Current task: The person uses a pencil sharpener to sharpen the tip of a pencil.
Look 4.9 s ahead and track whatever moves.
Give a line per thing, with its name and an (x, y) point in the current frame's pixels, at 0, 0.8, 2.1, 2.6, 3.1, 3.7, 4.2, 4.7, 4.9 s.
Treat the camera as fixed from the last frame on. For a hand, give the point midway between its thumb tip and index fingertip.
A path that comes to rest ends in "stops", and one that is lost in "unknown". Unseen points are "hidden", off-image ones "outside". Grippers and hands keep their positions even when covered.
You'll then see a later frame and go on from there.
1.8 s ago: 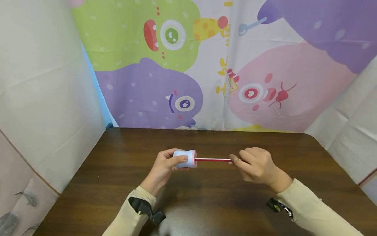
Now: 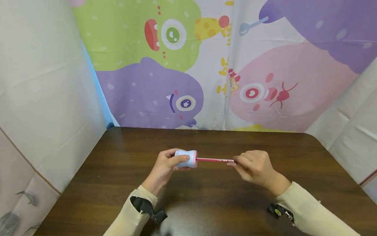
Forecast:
right hand: (228, 160) (229, 166) (230, 161) (227, 159) (223, 156) (218, 164) (220, 165) (218, 160) (218, 160)

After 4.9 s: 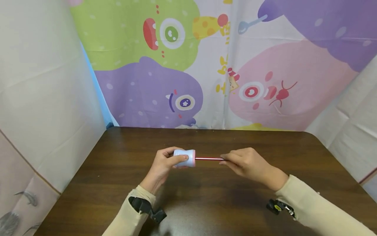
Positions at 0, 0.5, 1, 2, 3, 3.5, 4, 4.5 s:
red striped pencil: (215, 159) (216, 162) (217, 165) (213, 155) (216, 160) (215, 156) (215, 162) (218, 166)

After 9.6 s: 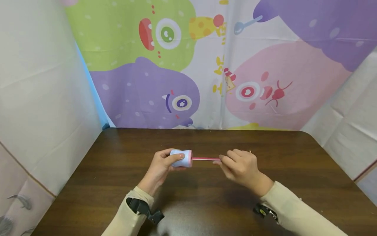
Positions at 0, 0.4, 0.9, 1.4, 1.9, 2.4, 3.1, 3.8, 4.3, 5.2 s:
right hand: (216, 157) (216, 159) (219, 160) (214, 157) (221, 157) (218, 159) (219, 165) (216, 154) (211, 155) (212, 157)

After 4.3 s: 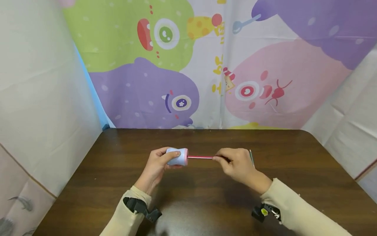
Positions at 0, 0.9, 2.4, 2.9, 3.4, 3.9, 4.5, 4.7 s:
right hand: (210, 155) (211, 156) (217, 160) (216, 162) (215, 155) (213, 157) stops

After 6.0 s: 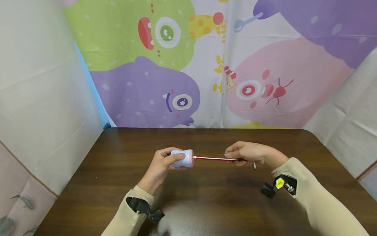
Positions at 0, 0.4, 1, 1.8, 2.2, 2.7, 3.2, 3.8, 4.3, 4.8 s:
red striped pencil: (219, 159) (221, 159) (223, 154) (236, 139) (241, 144) (241, 158) (239, 160) stops
right hand: (224, 158) (226, 158) (228, 153) (231, 141) (235, 144) (235, 156) (233, 160) stops

